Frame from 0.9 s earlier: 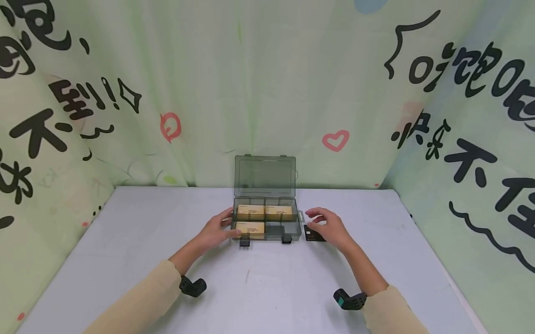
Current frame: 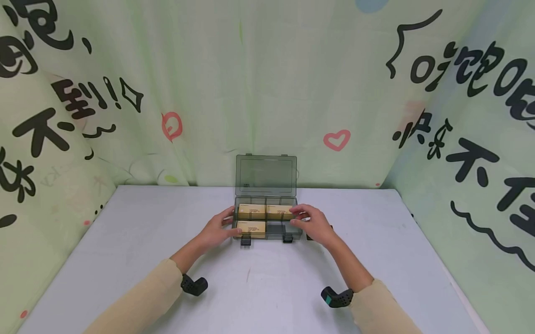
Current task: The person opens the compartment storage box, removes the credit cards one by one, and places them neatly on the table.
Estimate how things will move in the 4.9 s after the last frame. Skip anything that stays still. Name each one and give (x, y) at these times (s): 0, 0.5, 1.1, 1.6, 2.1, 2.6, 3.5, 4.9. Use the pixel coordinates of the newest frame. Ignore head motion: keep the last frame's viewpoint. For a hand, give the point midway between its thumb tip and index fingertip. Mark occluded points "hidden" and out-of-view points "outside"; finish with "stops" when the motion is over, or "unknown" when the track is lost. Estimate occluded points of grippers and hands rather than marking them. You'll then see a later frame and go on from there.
right hand: (297, 216) (290, 216) (283, 218) (278, 218) (276, 219) (272, 219) (268, 220) (266, 223)

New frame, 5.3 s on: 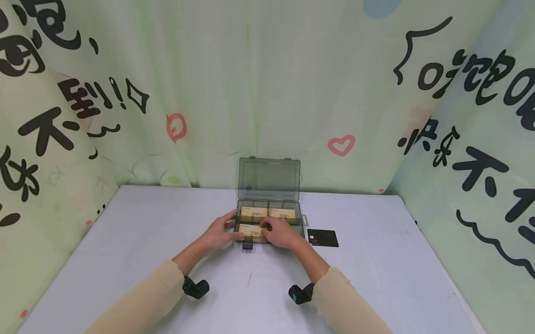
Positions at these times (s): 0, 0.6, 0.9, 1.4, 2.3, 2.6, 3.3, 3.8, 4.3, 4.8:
gold credit card: (253, 232) (252, 231) (254, 231) (254, 228) (261, 218) (269, 214) (283, 215) (296, 216) (308, 216) (318, 217)
right hand: (267, 227) (268, 224) (271, 226) (272, 223) (280, 213) (287, 211) (302, 210) (314, 210) (325, 210) (336, 211)

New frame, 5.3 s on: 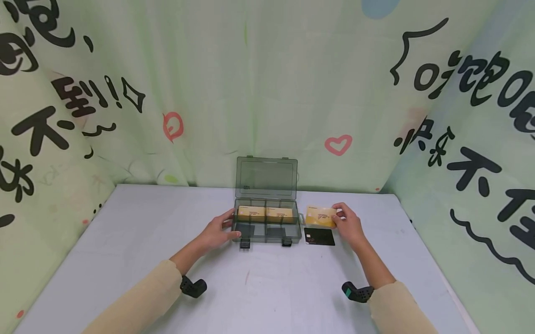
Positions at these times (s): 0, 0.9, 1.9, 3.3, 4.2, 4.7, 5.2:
right hand: (338, 211) (337, 211) (332, 214) (329, 216) (330, 213) (325, 211) (316, 209)

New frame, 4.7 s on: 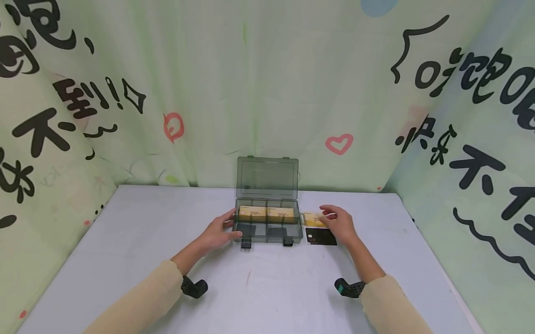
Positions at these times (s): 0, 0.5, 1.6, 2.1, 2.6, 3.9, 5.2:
right hand: (326, 211) (317, 209) (303, 208) (300, 208) stops

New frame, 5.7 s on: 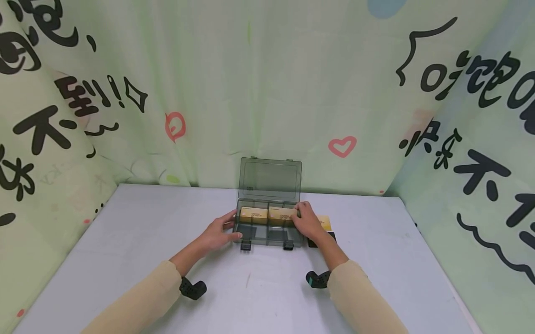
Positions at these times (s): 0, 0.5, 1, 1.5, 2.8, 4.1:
gold credit card: (283, 215) (282, 213) (284, 211) (286, 204) (307, 206) (339, 220)
right hand: (300, 213) (298, 211) (301, 209) (306, 203) (325, 206) (357, 215)

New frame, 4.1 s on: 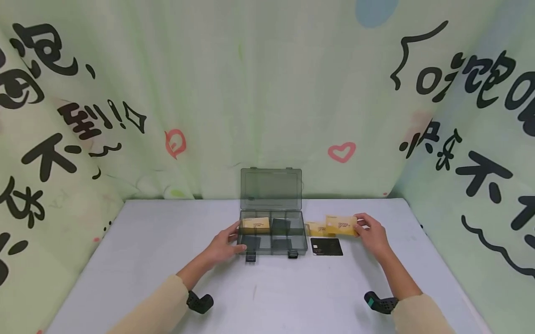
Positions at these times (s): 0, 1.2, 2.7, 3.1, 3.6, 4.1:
gold credit card: (342, 225) (353, 230) stops
right hand: (360, 220) (368, 225) (368, 222) (368, 224) (365, 218) (325, 213)

